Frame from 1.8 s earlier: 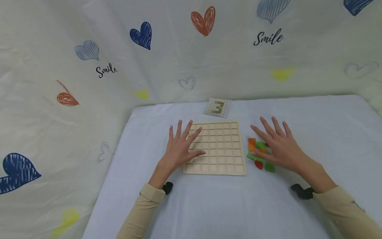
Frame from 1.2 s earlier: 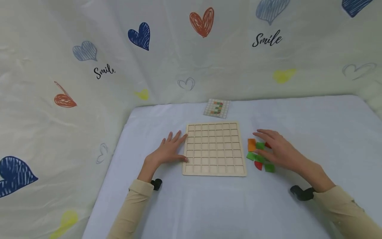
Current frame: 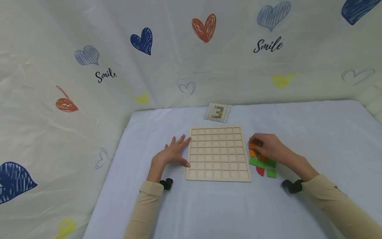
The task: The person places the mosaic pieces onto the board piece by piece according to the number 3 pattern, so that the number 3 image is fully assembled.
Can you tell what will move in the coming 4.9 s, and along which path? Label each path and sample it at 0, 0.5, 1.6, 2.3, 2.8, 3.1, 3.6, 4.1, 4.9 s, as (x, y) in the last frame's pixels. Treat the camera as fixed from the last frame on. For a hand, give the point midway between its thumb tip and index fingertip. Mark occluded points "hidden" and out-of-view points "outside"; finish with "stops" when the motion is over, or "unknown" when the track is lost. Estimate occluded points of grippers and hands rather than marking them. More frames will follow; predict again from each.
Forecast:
orange square tile: (252, 146) (246, 144) (219, 136) (209, 137) stops
right hand: (257, 147) (252, 144) (225, 136) (214, 137) (213, 138) (213, 137) (220, 136) (236, 141) (264, 150)

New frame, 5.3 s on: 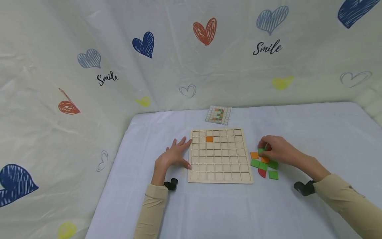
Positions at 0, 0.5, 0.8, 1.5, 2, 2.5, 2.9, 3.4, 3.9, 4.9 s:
green square tile: (261, 152) (261, 150) (259, 149) (247, 143) (236, 141) (227, 140) (222, 139) (217, 139) stops
right hand: (265, 153) (264, 150) (265, 148) (254, 143) (242, 142) (233, 140) (228, 139) (223, 139) (223, 140) (231, 141)

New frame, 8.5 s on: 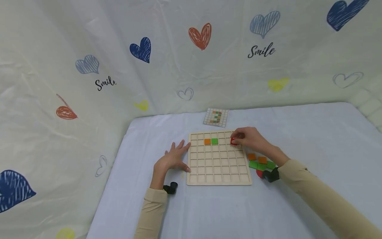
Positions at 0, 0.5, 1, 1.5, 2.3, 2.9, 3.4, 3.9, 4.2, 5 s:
red quarter-circle tile: (234, 141) (225, 140) (221, 141) stops
right hand: (238, 141) (228, 139) (225, 139) (225, 139) (230, 140) (246, 147) (254, 154) (255, 158) (257, 160) (257, 167)

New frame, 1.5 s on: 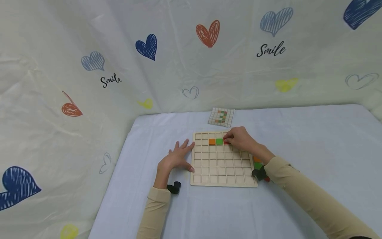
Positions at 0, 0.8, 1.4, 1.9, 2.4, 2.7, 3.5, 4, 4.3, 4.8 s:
green square tile: (259, 167) (259, 167) (259, 167) (259, 167) (259, 167) (259, 167) (259, 167) (257, 162) (254, 157) (244, 153)
right hand: (230, 140) (236, 141) (252, 149) (260, 156) (261, 161) (263, 163) (263, 169) (262, 162) (259, 158) (252, 153)

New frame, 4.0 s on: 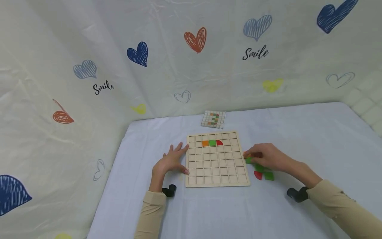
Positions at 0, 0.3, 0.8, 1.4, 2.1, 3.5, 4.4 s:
green square tile: (249, 160) (246, 156) (236, 152) (227, 148) (220, 148) stops
right hand: (253, 160) (250, 156) (244, 152) (234, 148) (226, 148) (242, 152) (259, 158)

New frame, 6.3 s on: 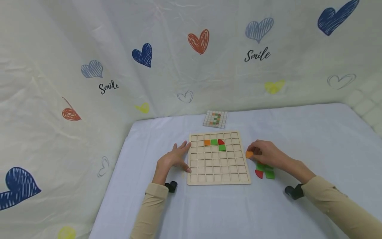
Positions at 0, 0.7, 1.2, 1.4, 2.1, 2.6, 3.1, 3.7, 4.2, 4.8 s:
orange square tile: (249, 155) (250, 155) (246, 153) (243, 152) (229, 153) (224, 153) stops
right hand: (255, 156) (254, 154) (252, 152) (249, 153) (235, 154) (230, 154) (229, 155) (237, 154) (251, 159) (261, 169)

